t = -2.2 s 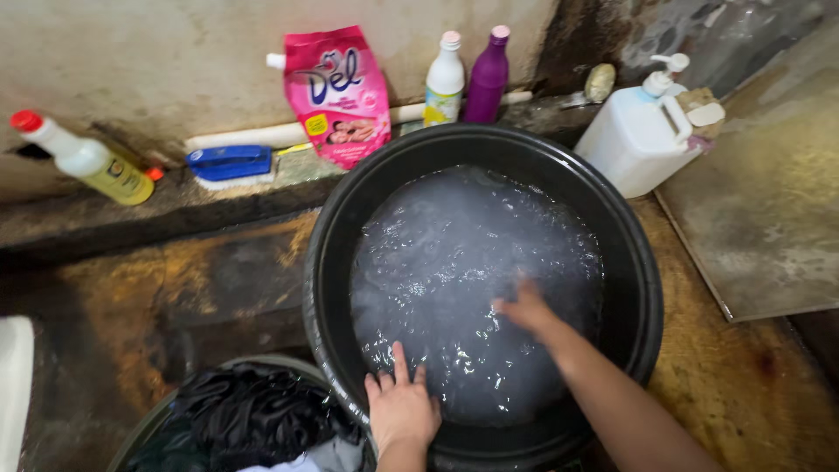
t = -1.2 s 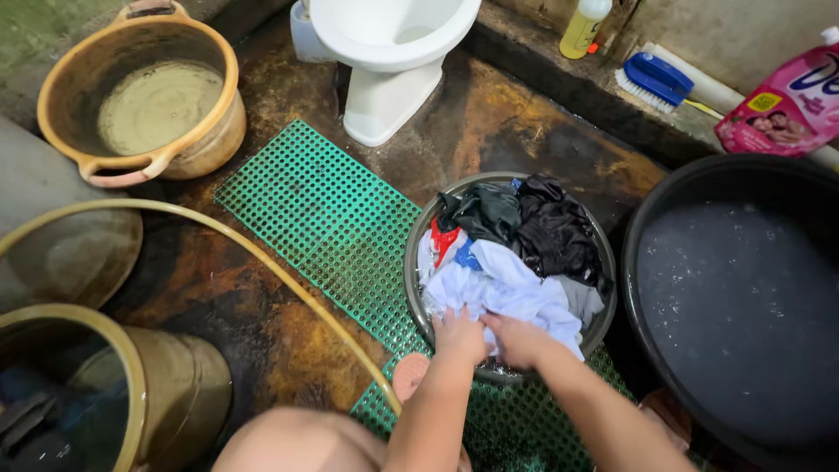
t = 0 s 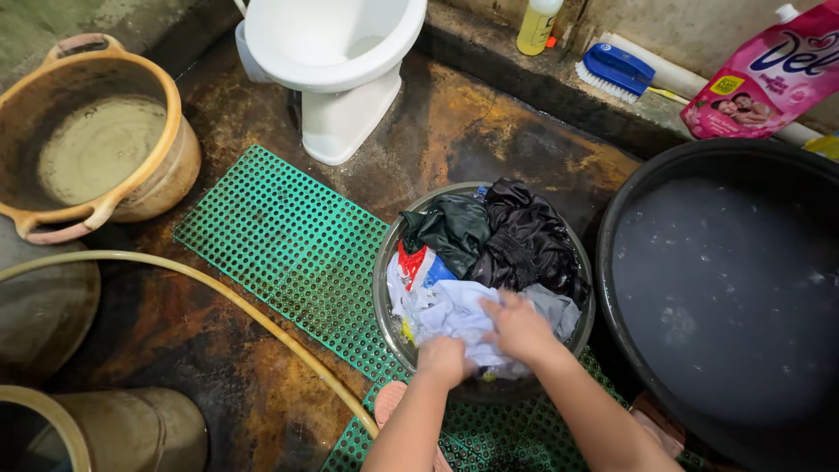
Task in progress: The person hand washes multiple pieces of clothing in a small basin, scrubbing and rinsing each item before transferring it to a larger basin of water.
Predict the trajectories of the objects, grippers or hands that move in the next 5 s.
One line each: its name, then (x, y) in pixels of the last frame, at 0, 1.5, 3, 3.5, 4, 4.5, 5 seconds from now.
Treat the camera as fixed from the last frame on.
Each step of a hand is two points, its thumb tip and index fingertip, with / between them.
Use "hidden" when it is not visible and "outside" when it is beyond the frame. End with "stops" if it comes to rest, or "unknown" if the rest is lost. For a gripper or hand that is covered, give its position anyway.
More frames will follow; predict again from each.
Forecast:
white shirt with red logo: (459, 315) (501, 310) (489, 324) stops
yellow hose with cloth-wrapped end: (223, 288) (223, 288) (86, 238) (260, 203) (298, 193) (238, 199) (248, 212)
left hand: (468, 366)/(457, 358) (477, 247)/(484, 216) (125, 389)/(106, 393) (450, 306)/(442, 297) (446, 310)/(428, 286) (449, 319)/(427, 291) (439, 322)/(428, 300)
right hand: (489, 342)/(485, 302) (509, 307)/(504, 276) (170, 365)/(163, 354) (473, 291)/(445, 291) (490, 247)/(500, 229) (436, 214)/(443, 185) (503, 283)/(512, 253)

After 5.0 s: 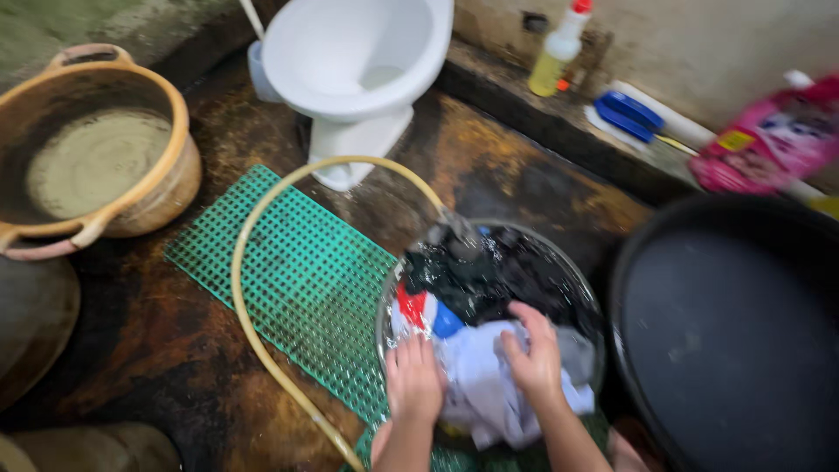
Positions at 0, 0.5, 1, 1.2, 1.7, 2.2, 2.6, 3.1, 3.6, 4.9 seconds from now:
white shirt with red logo: (482, 380) (516, 392) (492, 374) (487, 369) (492, 366) (493, 365) (490, 372) (512, 394) (497, 437) (469, 382)
left hand: (435, 369)/(424, 344) (488, 400)/(479, 356) (480, 415)/(485, 378) (470, 394)/(476, 366) (479, 407)/(486, 374) (484, 412)/(489, 376) (484, 409)/(484, 378) (503, 409)/(491, 400) (452, 327)/(479, 337) (390, 324)/(394, 313)
right hand: (504, 334)/(515, 304) (507, 416)/(513, 366) (505, 419)/(509, 381) (503, 416)/(510, 396) (506, 414)/(510, 377) (505, 422)/(513, 374) (503, 412)/(510, 374) (517, 417)/(527, 379) (488, 361)/(488, 348) (490, 426)/(490, 382)

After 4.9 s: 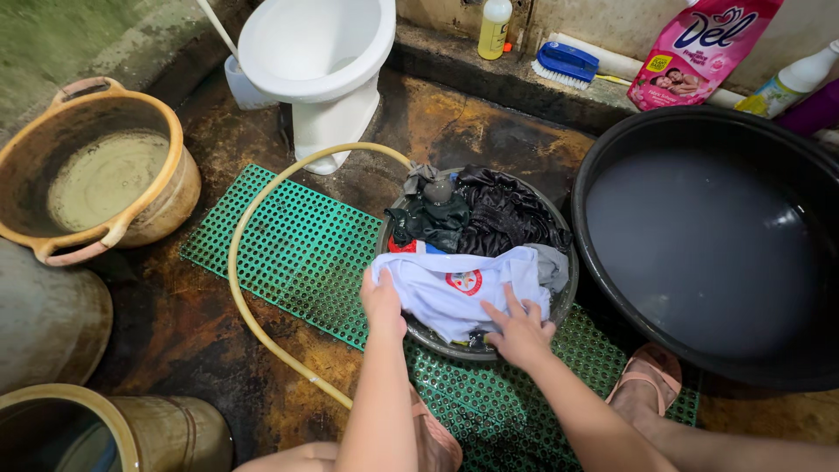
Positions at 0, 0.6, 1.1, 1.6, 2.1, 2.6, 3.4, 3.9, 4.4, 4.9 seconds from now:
white shirt with red logo: (456, 291) (462, 296) (470, 258) (474, 259) (475, 269) (467, 271) (464, 255) (475, 264) (475, 269) (468, 266)
left hand: (384, 272)/(387, 264) (408, 270)/(400, 240) (434, 284)/(389, 279) (456, 316)/(439, 303) (433, 277)/(435, 271) (469, 306)/(434, 287) (443, 252)/(449, 249) (477, 337)/(473, 299) (482, 302)/(467, 285) (486, 309)/(481, 282)
right hand: (491, 343)/(484, 307) (528, 292)/(528, 285) (498, 293)/(503, 267) (483, 346)/(483, 299) (433, 316)/(441, 321) (516, 311)/(526, 293) (491, 256)/(497, 237) (483, 350)/(487, 307) (500, 342)/(500, 319) (499, 300)/(498, 291)

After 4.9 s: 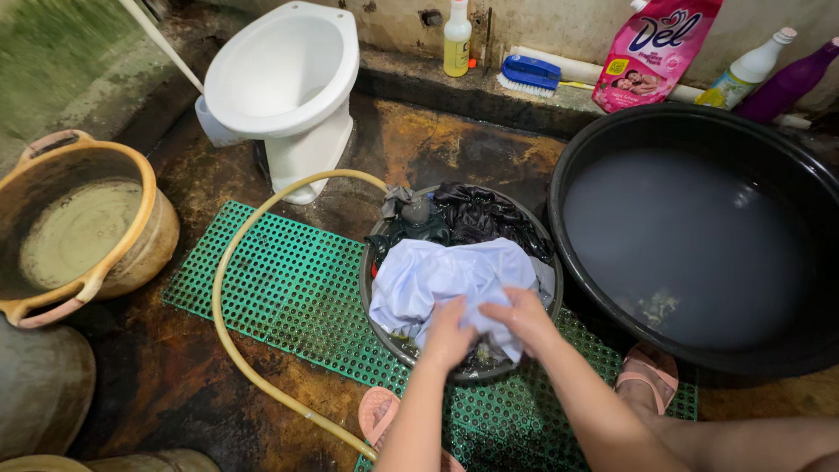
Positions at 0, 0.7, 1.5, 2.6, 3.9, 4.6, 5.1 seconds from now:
white shirt with red logo: (452, 286) (432, 298) (449, 311) (475, 210) (460, 320) (492, 261) (494, 261)
left hand: (473, 328)/(467, 300) (448, 304)/(437, 302) (451, 336)/(446, 338) (364, 165)/(384, 149) (453, 335)/(449, 335) (450, 233)/(445, 233) (467, 249)/(466, 224)
right hand: (485, 317)/(484, 308) (478, 288)/(489, 280) (483, 344)/(481, 337) (603, 108)/(566, 113) (489, 352)/(488, 346) (566, 171)/(553, 173) (563, 164)/(548, 158)

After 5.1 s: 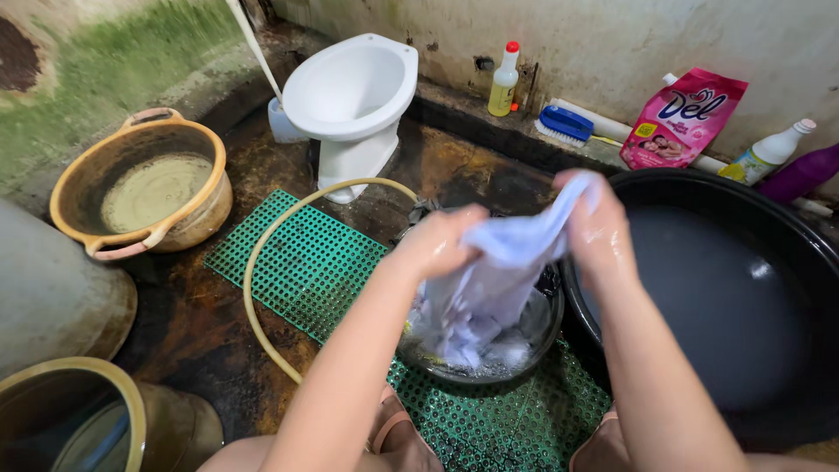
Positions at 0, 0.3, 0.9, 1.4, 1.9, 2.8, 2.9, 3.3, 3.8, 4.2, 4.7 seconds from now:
white shirt with red logo: (498, 269) (472, 318) (468, 339) (472, 346) (474, 342) (480, 345) (484, 340) (478, 351) (469, 356) (476, 362) (463, 333)
yellow hose with cloth-wrapped end: (254, 252) (254, 252) (254, 252) (254, 252) (254, 252) (254, 252) (254, 252) (254, 252) (255, 243) (269, 243) (277, 254)
left hand: (477, 254)/(480, 233) (466, 343)/(470, 319) (451, 356)/(446, 344) (449, 365)/(451, 344) (447, 360)/(445, 326) (450, 357)/(448, 329) (452, 357)/(451, 330) (457, 363)/(454, 337) (461, 366)/(454, 341) (461, 371)/(454, 347) (456, 356)/(448, 348)
right hand: (572, 195)/(560, 188) (501, 346)/(488, 309) (487, 372)/(487, 368) (483, 389)/(483, 378) (485, 385)/(485, 366) (477, 304)/(492, 304) (480, 252)/(490, 239) (462, 259)/(465, 241) (430, 218)/(443, 204) (432, 245)/(445, 228) (481, 319)/(484, 290)

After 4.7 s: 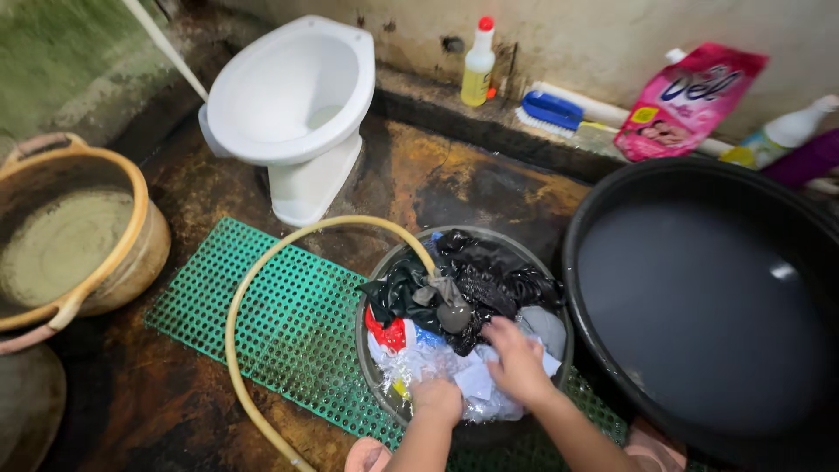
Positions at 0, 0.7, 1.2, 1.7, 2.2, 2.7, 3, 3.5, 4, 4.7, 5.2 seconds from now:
white shirt with red logo: (465, 378) (493, 382) (467, 374) (481, 372) (462, 366) (445, 384) (471, 393) (459, 381) (454, 385) (500, 371) (499, 380)
left hand: (460, 405)/(450, 392) (498, 376)/(467, 312) (460, 342)/(466, 325) (478, 362)/(477, 344) (471, 362)/(440, 354) (427, 362)/(439, 354) (461, 367)/(451, 357) (465, 391)/(457, 373) (465, 399)/(457, 391) (486, 409)/(488, 392) (464, 374)/(450, 371)
right hand: (485, 361)/(485, 327) (525, 318)/(526, 318) (493, 370)/(487, 362) (545, 347)/(541, 326) (519, 387)/(513, 358) (440, 415)/(447, 386) (502, 351)/(520, 346) (494, 393)/(495, 380) (500, 388)/(499, 385) (556, 326)/(534, 326) (566, 334)/(542, 323)

